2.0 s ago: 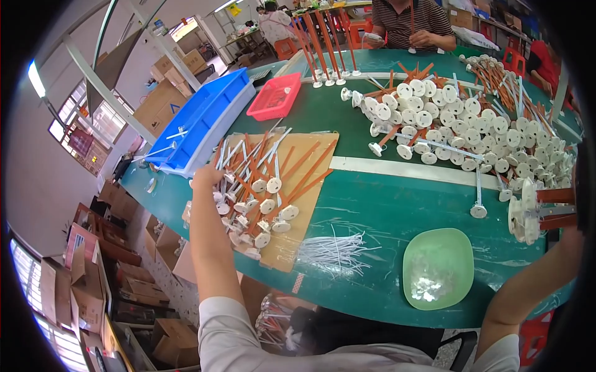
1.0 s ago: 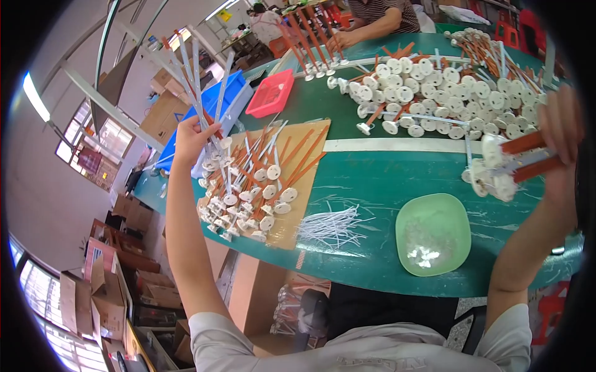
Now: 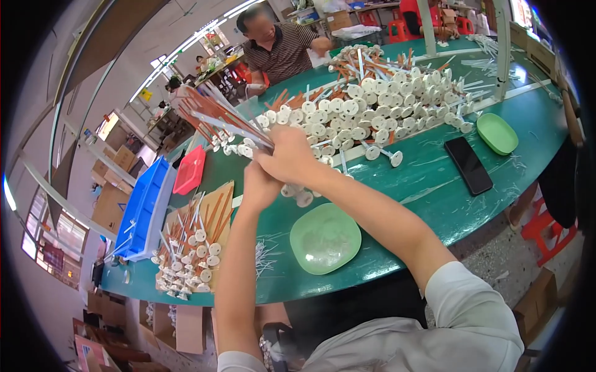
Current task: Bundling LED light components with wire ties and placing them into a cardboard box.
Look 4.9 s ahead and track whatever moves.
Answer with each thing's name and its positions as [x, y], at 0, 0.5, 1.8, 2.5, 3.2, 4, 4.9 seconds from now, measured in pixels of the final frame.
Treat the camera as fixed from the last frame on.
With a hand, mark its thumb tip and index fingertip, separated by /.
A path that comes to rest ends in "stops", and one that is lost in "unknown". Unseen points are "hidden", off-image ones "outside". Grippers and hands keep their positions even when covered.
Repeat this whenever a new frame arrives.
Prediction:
bundle of LED strips with white round bases: [265, 147] [268, 149] [295, 346] [366, 318] [345, 319] [220, 322] [238, 311]
left hand: [288, 172]/[275, 154] [285, 143]/[275, 136] [297, 347]/[293, 353] [375, 350]/[360, 305] [342, 334]/[360, 333] [216, 323]/[234, 322] [240, 315]/[260, 317]
right hand: [261, 153]/[269, 149] [250, 156]/[257, 137] [299, 369]/[292, 327] [343, 325]/[347, 326] [329, 325]/[331, 324] [254, 251]/[250, 252] [271, 257]/[271, 253]

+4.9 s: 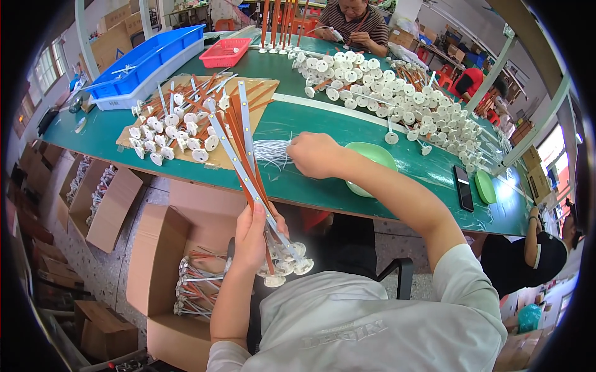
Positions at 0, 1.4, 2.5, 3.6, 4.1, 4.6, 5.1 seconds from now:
bundle of LED strips with white round bases: [253, 193] [363, 248] [364, 242] [368, 243] [371, 245] [361, 241] [368, 249]
left hand: [256, 200]/[274, 212] [369, 269]/[370, 251] [363, 243]/[371, 246] [368, 249]/[375, 252] [371, 259]/[365, 240] [364, 252]/[358, 235] [364, 257]/[360, 240]
right hand: [301, 159]/[300, 157] [376, 274]/[369, 258] [374, 246]/[371, 247] [377, 256]/[384, 244] [374, 259]/[378, 251] [377, 246]/[381, 237] [363, 258]/[360, 260]

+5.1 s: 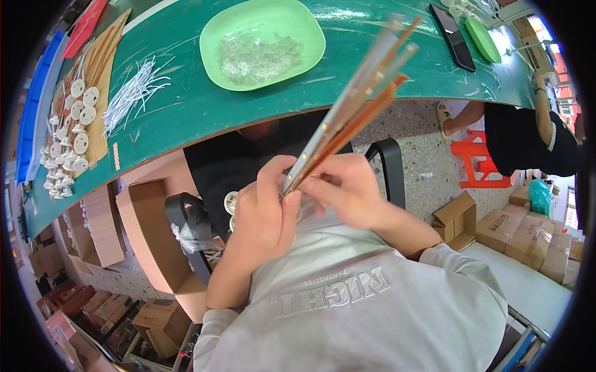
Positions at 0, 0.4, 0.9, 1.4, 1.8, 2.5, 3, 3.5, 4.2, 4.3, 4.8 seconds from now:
bundle of LED strips with white round bases: [300, 172] [291, 160] [300, 167] [282, 163] [273, 169] [149, 253] [202, 198] [210, 200] [206, 195] stops
white wire tie: [294, 178] [293, 180] [292, 179] [291, 177] [273, 191] hidden hidden hidden hidden hidden hidden
left hand: [295, 190]/[284, 160] [289, 182]/[285, 156] [295, 186]/[289, 156] [278, 177]/[281, 154] [283, 186]/[288, 169] [137, 251]/[136, 250] [191, 201]/[190, 200] [200, 201]/[200, 196] [218, 184]/[217, 177] [218, 185]/[218, 179] [227, 183]/[227, 173]
right hand: [298, 187]/[299, 187] [306, 178]/[300, 165] [307, 183]/[301, 184] [305, 181]/[304, 168] [285, 188]/[280, 193] [134, 141]/[116, 123] [136, 146]/[131, 107] [140, 143]/[123, 116] [154, 125]/[149, 74] [164, 117]/[157, 64] [186, 96]/[183, 43]

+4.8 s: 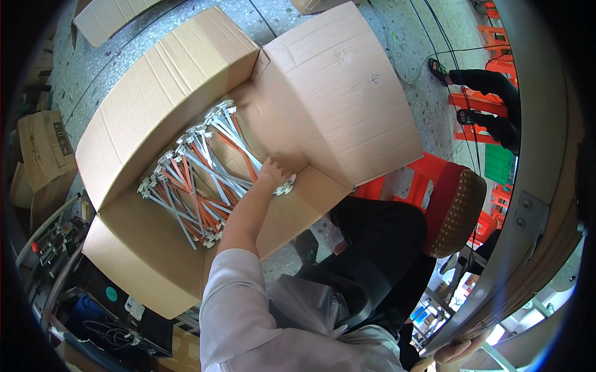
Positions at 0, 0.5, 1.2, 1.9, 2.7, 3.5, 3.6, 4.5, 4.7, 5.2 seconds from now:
bundle of LED strips with white round bases: hidden hidden hidden hidden [557, 81] [569, 123] [572, 125] hidden hidden hidden
left hand: [278, 182]/[286, 174] [295, 184]/[289, 176] [296, 166]/[292, 154] unknown
right hand: [468, 344]/[490, 324] [469, 341]/[490, 320] [453, 326]/[482, 310] unknown

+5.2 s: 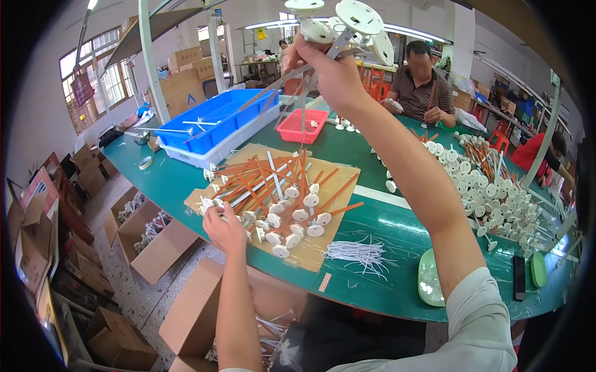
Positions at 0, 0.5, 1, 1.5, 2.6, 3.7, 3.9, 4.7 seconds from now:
bundle of LED strips with white round bases: [319, 63] [341, 65] [435, 173] [420, 192] [518, 196] [520, 201] [520, 202] [527, 205]
loose bunch of orange and white LED strips: hidden hidden hidden hidden [278, 177] [285, 162] [284, 155] [297, 159]
left hand: [227, 205]/[223, 212] [225, 206]/[222, 211] [298, 216]/[283, 199] [422, 214]/[414, 197] [294, 177]/[275, 179] [295, 168]/[293, 170] [297, 156]/[295, 153] [306, 157]/[304, 157]
right hand: [291, 44]/[284, 61] [314, 60]/[308, 60] [424, 194]/[421, 187] [410, 206]/[410, 203] [526, 164]/[522, 168] [524, 172]/[518, 180] [525, 172]/[520, 179] [531, 176]/[523, 182]

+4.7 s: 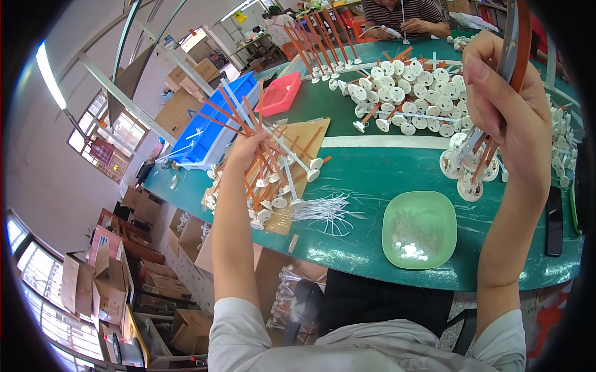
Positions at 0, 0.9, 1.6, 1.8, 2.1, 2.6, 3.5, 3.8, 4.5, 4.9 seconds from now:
bundle of LED strips with white round bases: [494, 116] [482, 112] [480, 107] [477, 111] [472, 106] [468, 103] [468, 110] [466, 111] [471, 108] [466, 116]
loose bunch of orange and white LED strips: [259, 138] [297, 136] [255, 139] [244, 138] [232, 132] [239, 122] [260, 130] [263, 119] [285, 158] [280, 167]
single LED strip with white base: hidden hidden hidden hidden [179, 136] [188, 125] [219, 142] stops
left hand: [266, 132]/[266, 133] [302, 145]/[293, 145] [270, 135]/[270, 132] [255, 136]/[257, 128] [240, 131]/[241, 119] [250, 125]/[250, 109] [268, 116]/[261, 114] [264, 97]/[269, 105] [298, 146]/[280, 147] [253, 153]/[236, 163]
right hand: [477, 57]/[472, 75] [443, 70]/[449, 82] [440, 72]/[444, 78] [438, 73]/[442, 79] [433, 72]/[438, 80] [428, 75]/[435, 81] [426, 70]/[437, 85] [425, 72]/[438, 89] [439, 72]/[439, 76] [441, 72]/[437, 76]

